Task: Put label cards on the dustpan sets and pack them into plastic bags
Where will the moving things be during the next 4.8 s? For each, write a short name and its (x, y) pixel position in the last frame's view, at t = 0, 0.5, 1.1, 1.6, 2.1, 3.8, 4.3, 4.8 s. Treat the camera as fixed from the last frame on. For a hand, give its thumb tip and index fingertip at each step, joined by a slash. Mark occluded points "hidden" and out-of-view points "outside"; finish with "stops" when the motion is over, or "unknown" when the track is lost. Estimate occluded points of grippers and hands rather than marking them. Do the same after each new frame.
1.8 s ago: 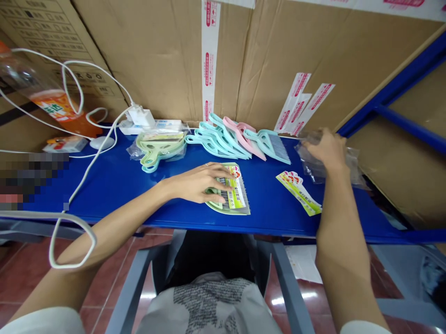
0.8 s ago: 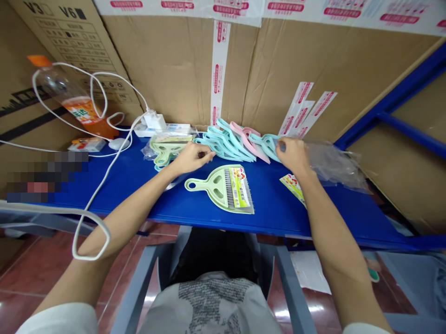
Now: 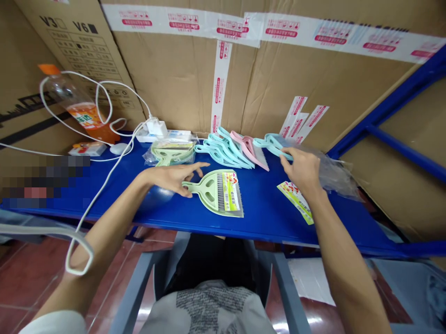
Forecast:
green dustpan and brush set with label: (217, 192) (195, 189) (200, 183) stops
light blue dustpan and brush set: (279, 146) (251, 200) (251, 192) stops
yellow-green label card: (296, 200) (296, 200) (296, 200) (290, 191) hidden (255, 182) stops
left hand: (193, 196)/(213, 166) (177, 203)/(182, 179) (190, 199)/(192, 184) (193, 202)/(190, 185) (181, 123)/(184, 126) unknown
right hand: (282, 156)/(279, 152) (271, 220)/(255, 220) (273, 206)/(264, 200) (299, 201)/(294, 193) (268, 178)/(263, 180) (289, 138)/(285, 144) (295, 133)/(290, 139) (296, 137)/(291, 142)

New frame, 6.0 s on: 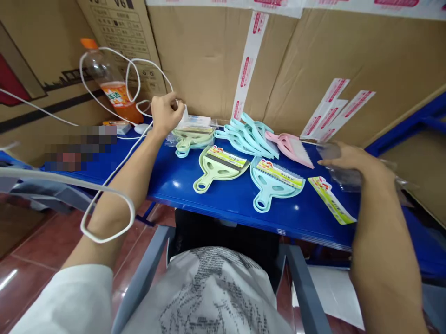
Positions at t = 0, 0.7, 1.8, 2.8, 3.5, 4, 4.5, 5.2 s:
green dustpan and brush set with label: (220, 166) (220, 166) (220, 166) (220, 166) (220, 166) (219, 169) (217, 171) (265, 129)
clear plastic bag: (355, 171) (355, 171) (235, 124) (234, 112) (212, 120) (212, 122) (212, 122) (215, 129)
left hand: (180, 104)/(179, 108) (191, 109)/(191, 112) (221, 127)/(225, 117) (208, 110)/(206, 110) (204, 121)/(200, 125) (211, 125)/(204, 126) (208, 124)/(204, 125) (217, 125)/(215, 127)
right hand: (320, 161)/(332, 143) (331, 150)/(334, 146) (256, 161)/(249, 157) (268, 144)/(270, 138) (230, 159)/(234, 156) (227, 173)/(232, 157) (222, 170)/(226, 159) (266, 133)/(275, 123)

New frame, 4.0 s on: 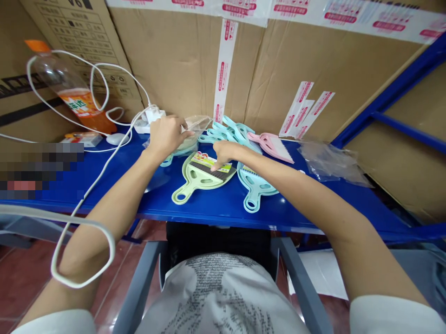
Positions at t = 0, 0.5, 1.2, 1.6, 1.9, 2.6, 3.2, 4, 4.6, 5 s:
green dustpan and brush set with label: (206, 173) (203, 177) (245, 132) (239, 135) (236, 133) (231, 130) (242, 126) (242, 140) stops
clear plastic bag: (194, 127) (193, 127) (197, 133) (194, 122) (200, 123) (218, 109) (231, 100) (234, 132) (230, 137) (235, 135)
left hand: (193, 130)/(185, 131) (189, 129)/(185, 130) (199, 129)/(196, 131) (205, 131)/(207, 127) (206, 129)/(207, 125) (222, 146)/(221, 134) (214, 128)/(208, 116) (214, 140)/(212, 136) (213, 139)/(214, 131) (210, 131)/(212, 131)
right hand: (214, 177)/(218, 160) (208, 175)/(212, 163) (247, 135)/(255, 124) (239, 138)/(250, 126) unknown

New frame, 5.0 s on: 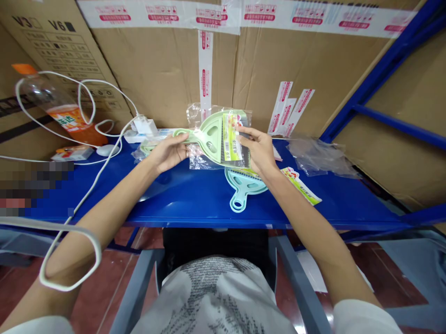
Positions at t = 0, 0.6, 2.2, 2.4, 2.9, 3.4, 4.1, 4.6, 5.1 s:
green dustpan and brush set with label: (217, 139) (221, 141) (212, 126) (212, 127) (216, 134) (180, 151) (163, 149) (162, 149) (168, 146)
clear plastic bag: (218, 137) (222, 141) (225, 124) (224, 127) (223, 135) (188, 150) (163, 145) (162, 145) (169, 141)
left hand: (193, 135)/(195, 135) (195, 135)/(200, 138) (177, 115)/(192, 126) (178, 118)/(192, 127) (185, 120)/(196, 132) (165, 110)/(184, 124) (153, 141)/(146, 126) (162, 134)/(160, 130) (166, 150)/(170, 146)
right hand: (235, 138)/(234, 129) (253, 121)/(256, 113) (237, 135)/(243, 138) (241, 123)/(247, 138) (233, 132)/(236, 120) (206, 151)/(194, 124) (179, 131)/(174, 132) (162, 144)/(168, 141) (197, 108)/(200, 110)

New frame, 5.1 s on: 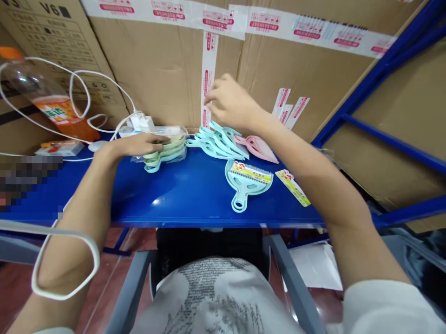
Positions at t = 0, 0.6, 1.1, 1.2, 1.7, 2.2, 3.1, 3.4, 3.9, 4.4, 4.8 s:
green dustpan and brush set with label: (168, 145) (159, 147) stops
light blue dustpan and brush set: (247, 180) (257, 182) (245, 183) (243, 183) (239, 193) (238, 193) (228, 182) stops
yellow-green label card: (252, 173) (263, 174) (256, 181) (254, 183) (249, 197) (247, 197) (237, 184) stops
clear plastic bag: hidden (309, 156) (307, 157) (308, 157) (308, 154) (310, 159) (322, 125) (301, 97) (230, 148) (221, 149) (224, 153)
left hand: (165, 149)/(170, 145) (241, 209)/(256, 194) (227, 199)/(220, 202) (225, 193)/(216, 196) (218, 183)/(220, 174) (218, 181)/(219, 174) (208, 176)/(206, 169) (203, 146)/(207, 129) (202, 140)/(197, 133) (207, 154)/(210, 140) (203, 150)/(208, 130)
right hand: (202, 108)/(204, 111) (292, 171)/(292, 168) (294, 159)/(301, 143) (292, 160)/(299, 142) (316, 145)/(311, 144) (311, 154)/(320, 158) (331, 131)/(328, 133) (301, 111)/(295, 114) (255, 131)/(254, 121) (247, 148)/(258, 121) (248, 151)/(262, 109)

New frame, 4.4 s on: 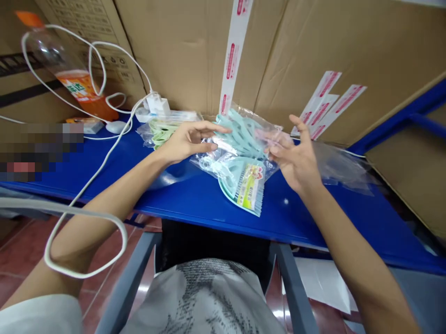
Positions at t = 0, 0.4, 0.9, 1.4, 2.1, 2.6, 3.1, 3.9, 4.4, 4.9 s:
light blue dustpan and brush set: (240, 183) (240, 183) (240, 183) (239, 183) (229, 193) (228, 191) (228, 191) (238, 189) (248, 181) (251, 181)
yellow-green label card: (249, 186) (249, 186) (249, 186) (251, 186) (228, 200) (229, 200) (229, 200) (244, 196) (264, 185) (265, 183)
clear plastic bag: (237, 146) (240, 151) (247, 163) (286, 129) (287, 148) (272, 148) (254, 132) (253, 141) (248, 152) (248, 155)
left hand: (219, 149)/(226, 133) (216, 144)/(225, 120) (218, 150)/(230, 142) (206, 173)/(219, 164) (221, 170)/(219, 158) (223, 145)/(221, 140) (233, 131)/(230, 117) (236, 132)/(227, 138) (236, 139)/(229, 145) (235, 140)/(230, 147)
right hand: (269, 147)/(289, 114) (271, 153)/(300, 98) (257, 156)/(265, 141) (299, 127)/(317, 110) (298, 144)/(312, 122) (282, 154)/(295, 128) (272, 137)/(287, 115) (267, 180)/(272, 185) (285, 179)/(282, 183) (259, 185)/(269, 184)

